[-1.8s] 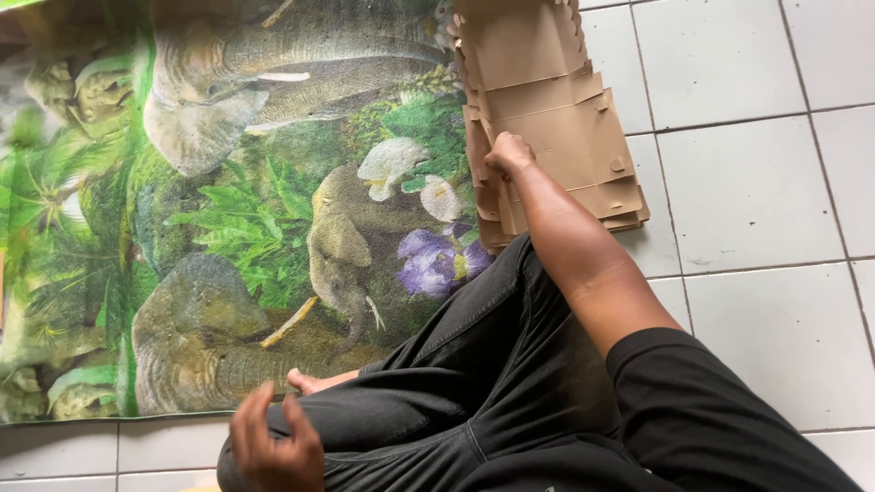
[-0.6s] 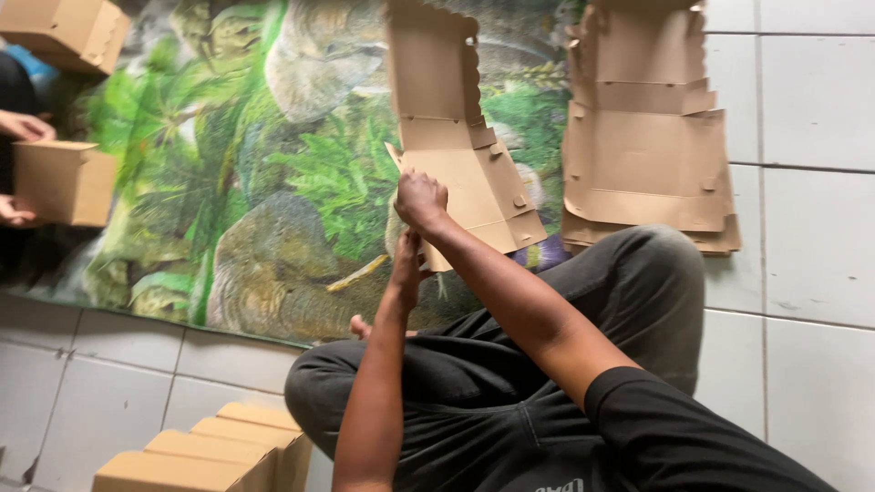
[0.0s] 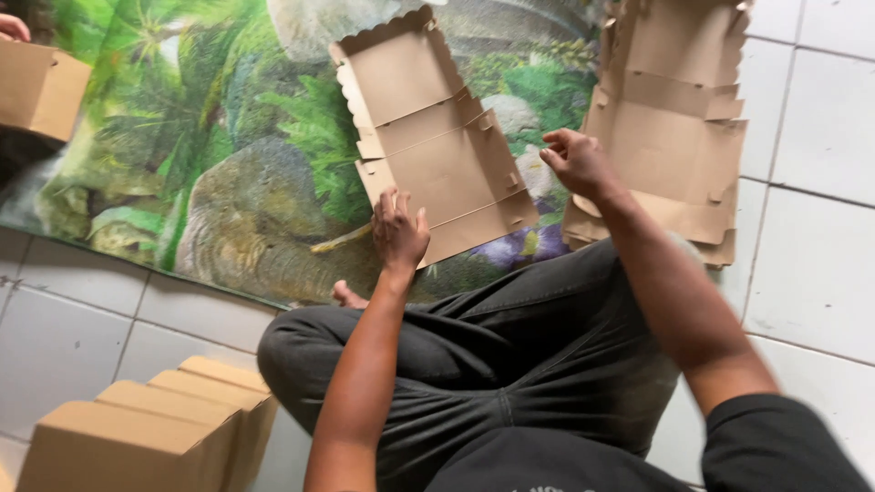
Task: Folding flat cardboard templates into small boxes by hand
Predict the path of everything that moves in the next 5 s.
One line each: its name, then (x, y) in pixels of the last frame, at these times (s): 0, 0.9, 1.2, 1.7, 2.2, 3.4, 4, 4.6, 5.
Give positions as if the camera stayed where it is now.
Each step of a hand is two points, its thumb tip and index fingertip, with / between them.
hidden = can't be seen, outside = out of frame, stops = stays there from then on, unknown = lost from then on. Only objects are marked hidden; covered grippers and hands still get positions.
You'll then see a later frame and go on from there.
left hand: (423, 214)/(409, 196) (422, 274)/(411, 227) (413, 247)/(404, 221) (413, 250)/(404, 223) (423, 247)/(417, 218) (422, 259)/(424, 245) (424, 258)/(419, 252) (426, 231)/(429, 228) (400, 191)/(384, 177)
right hand: (542, 156)/(541, 142) (517, 199)/(510, 195) (511, 225)/(507, 190) (516, 224)/(508, 189) (510, 199)/(502, 180) (497, 221)/(495, 186) (498, 224)/(498, 198) (488, 203)/(489, 195) (470, 176)/(473, 157)

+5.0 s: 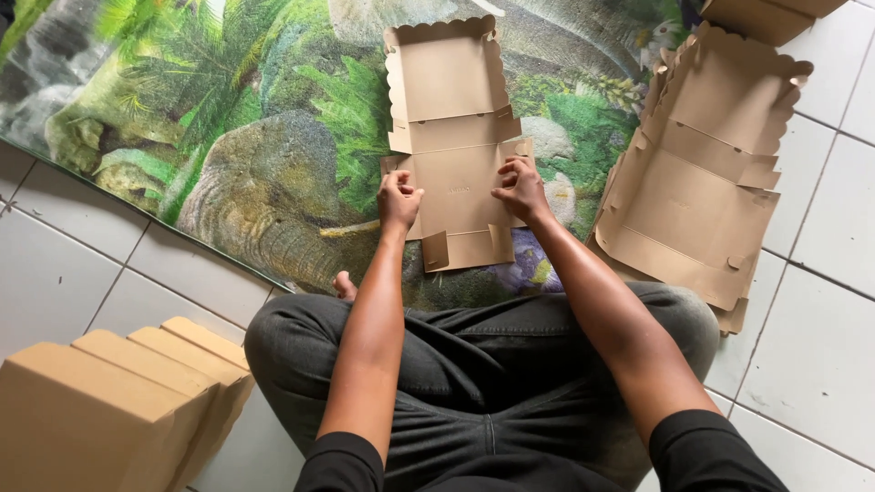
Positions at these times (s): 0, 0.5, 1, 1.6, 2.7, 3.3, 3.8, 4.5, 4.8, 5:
brown cardboard box template: (453, 144) (452, 141) (450, 140) (450, 145) (453, 137) (451, 140) (452, 143) (450, 161) stops
left hand: (420, 192)/(406, 175) (431, 186)/(409, 143) (434, 175)/(422, 147) (434, 174)/(423, 148) (412, 130)/(406, 138) (413, 127)/(407, 137) (420, 211)/(424, 180) (440, 285)/(426, 201) (438, 279)/(426, 203) (434, 253)/(432, 202)
right hand: (494, 193)/(500, 174) (484, 178)/(494, 157) (467, 173)/(482, 140) (463, 182)/(481, 132) (493, 122)/(500, 129) (492, 121)/(505, 125) (511, 191)/(497, 172) (520, 269)/(501, 195) (512, 252)/(504, 201) (510, 241)/(507, 197)

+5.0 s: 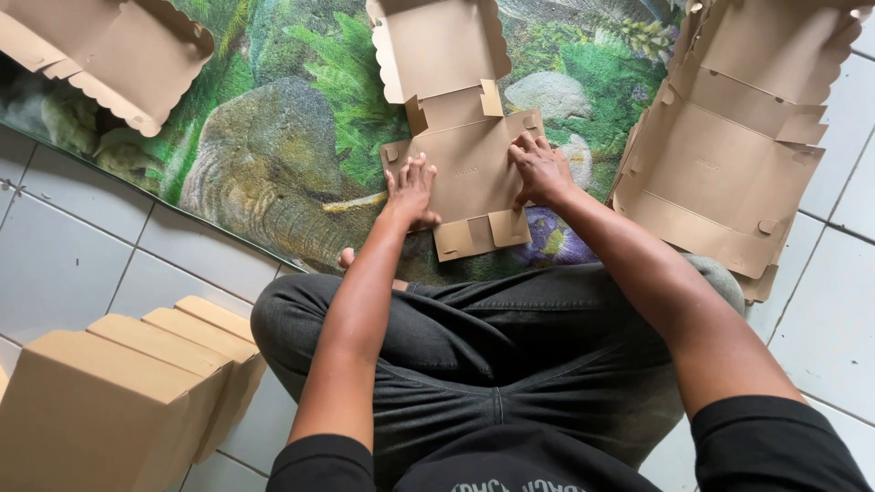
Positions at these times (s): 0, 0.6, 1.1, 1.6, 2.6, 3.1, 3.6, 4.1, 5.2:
brown cardboard box template: (454, 124) (460, 130) (456, 124) (459, 128) (459, 123) (463, 119) (451, 112) (447, 107) (442, 110)
left hand: (438, 225)/(434, 170) (458, 231)/(447, 199) (446, 252)/(426, 249) (425, 246)/(429, 253) (418, 210)/(415, 216) (534, 210)/(521, 187) (499, 205)/(494, 185) (501, 203)/(495, 189) (489, 193)/(484, 183)
right hand: (517, 210)/(513, 163) (535, 166)/(544, 132) (526, 256)/(503, 199) (516, 238)/(511, 195) (513, 195)/(523, 181) (507, 197)/(516, 184) (524, 179)/(547, 166) (516, 186)/(519, 171) (499, 194)/(503, 178)

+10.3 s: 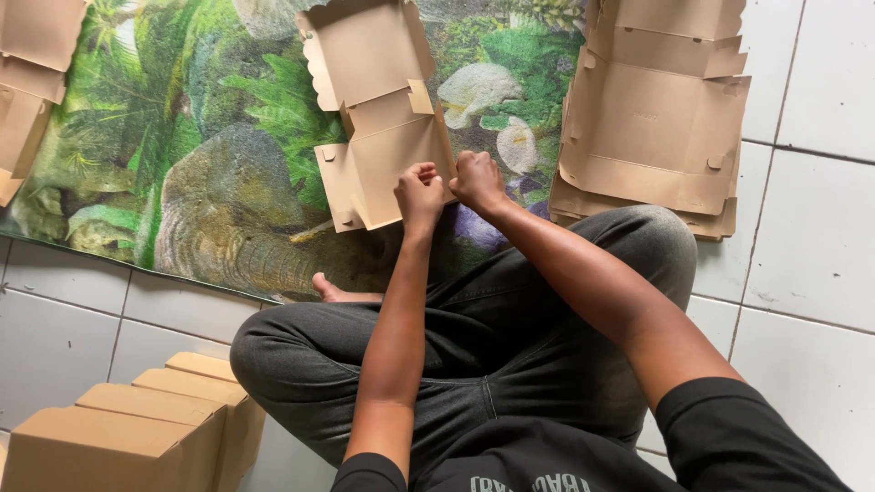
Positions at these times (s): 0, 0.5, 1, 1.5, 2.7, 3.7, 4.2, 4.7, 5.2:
brown cardboard box template: (383, 118) (381, 118) (376, 119) (367, 123) (372, 126) (378, 128) (379, 130) (375, 135) (370, 138)
left hand: (433, 178)/(433, 166) (309, 212)/(296, 214) (345, 225)/(339, 220) (350, 219)/(345, 211) (376, 225)/(366, 214) (372, 219)/(361, 212) (368, 226)/(369, 219) (370, 229)/(370, 223) (374, 209)/(365, 223)
right hand: (461, 180)/(460, 179) (468, 169)/(470, 166) (446, 174)/(464, 156) (372, 221)/(370, 205) (365, 216)/(369, 209) (364, 219)/(366, 213) (372, 221)/(372, 215) (372, 229)/(367, 226) (374, 231)/(366, 229)

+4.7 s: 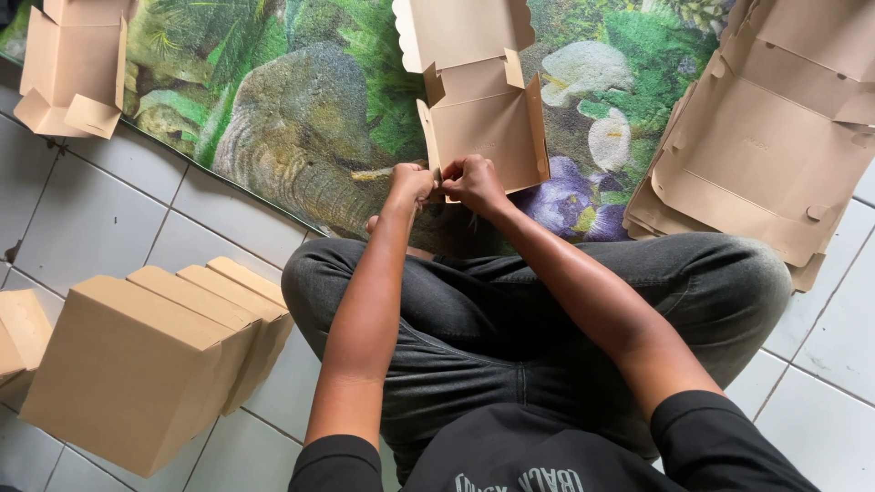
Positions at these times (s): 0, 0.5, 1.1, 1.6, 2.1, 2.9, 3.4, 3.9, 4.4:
left hand: (437, 185)/(438, 178) (450, 165)/(435, 177) (425, 190)/(429, 178) (426, 188)/(430, 177) (435, 181)/(434, 173) (448, 182)/(436, 180) (434, 182)/(426, 172) (439, 175)/(423, 185) (436, 184)/(427, 185)
right hand: (444, 184)/(439, 180) (444, 187)/(436, 183) (442, 191)/(435, 177) (435, 191)/(434, 175) (437, 187)/(435, 171) (448, 189)/(441, 175) (556, 145)/(558, 132) (539, 164)/(546, 169) (541, 161)/(549, 162)

